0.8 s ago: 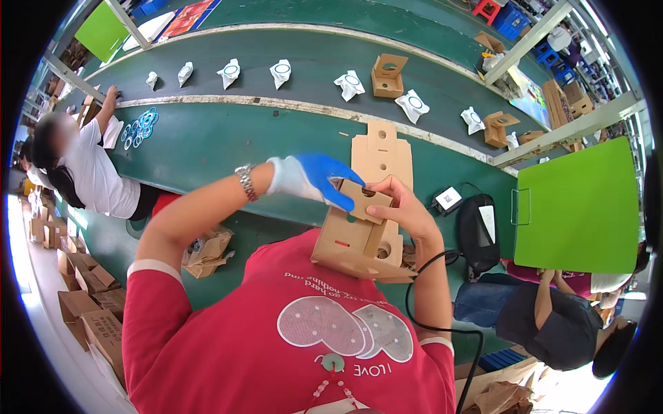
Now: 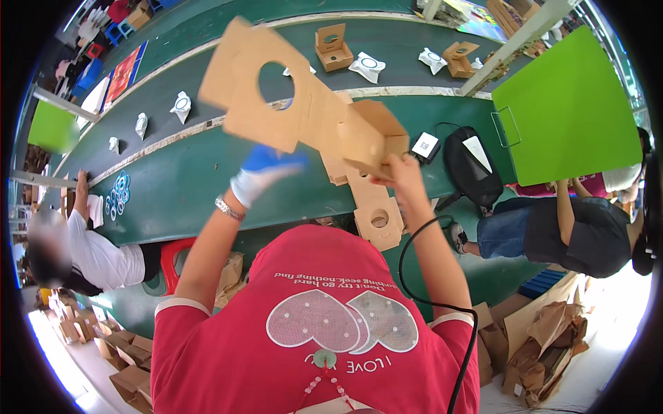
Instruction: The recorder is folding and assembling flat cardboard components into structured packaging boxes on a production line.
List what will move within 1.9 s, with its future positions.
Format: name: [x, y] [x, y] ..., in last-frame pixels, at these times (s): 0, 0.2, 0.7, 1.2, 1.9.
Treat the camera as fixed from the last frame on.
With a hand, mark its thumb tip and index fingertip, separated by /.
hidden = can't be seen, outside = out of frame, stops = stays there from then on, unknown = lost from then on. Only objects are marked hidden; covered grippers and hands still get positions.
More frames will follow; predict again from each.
brown die-cut cardboard box: [331, 119] [301, 130] [338, 167] [362, 176] [359, 172]
left hand: [293, 168]/[294, 134] [323, 179]/[318, 146] [317, 159]/[346, 157] [328, 197]/[334, 169] [342, 187]/[348, 172]
right hand: [382, 157]/[376, 158] [343, 175]/[347, 168] [375, 187]/[374, 168] [367, 190]/[350, 188] [375, 180]/[373, 175]

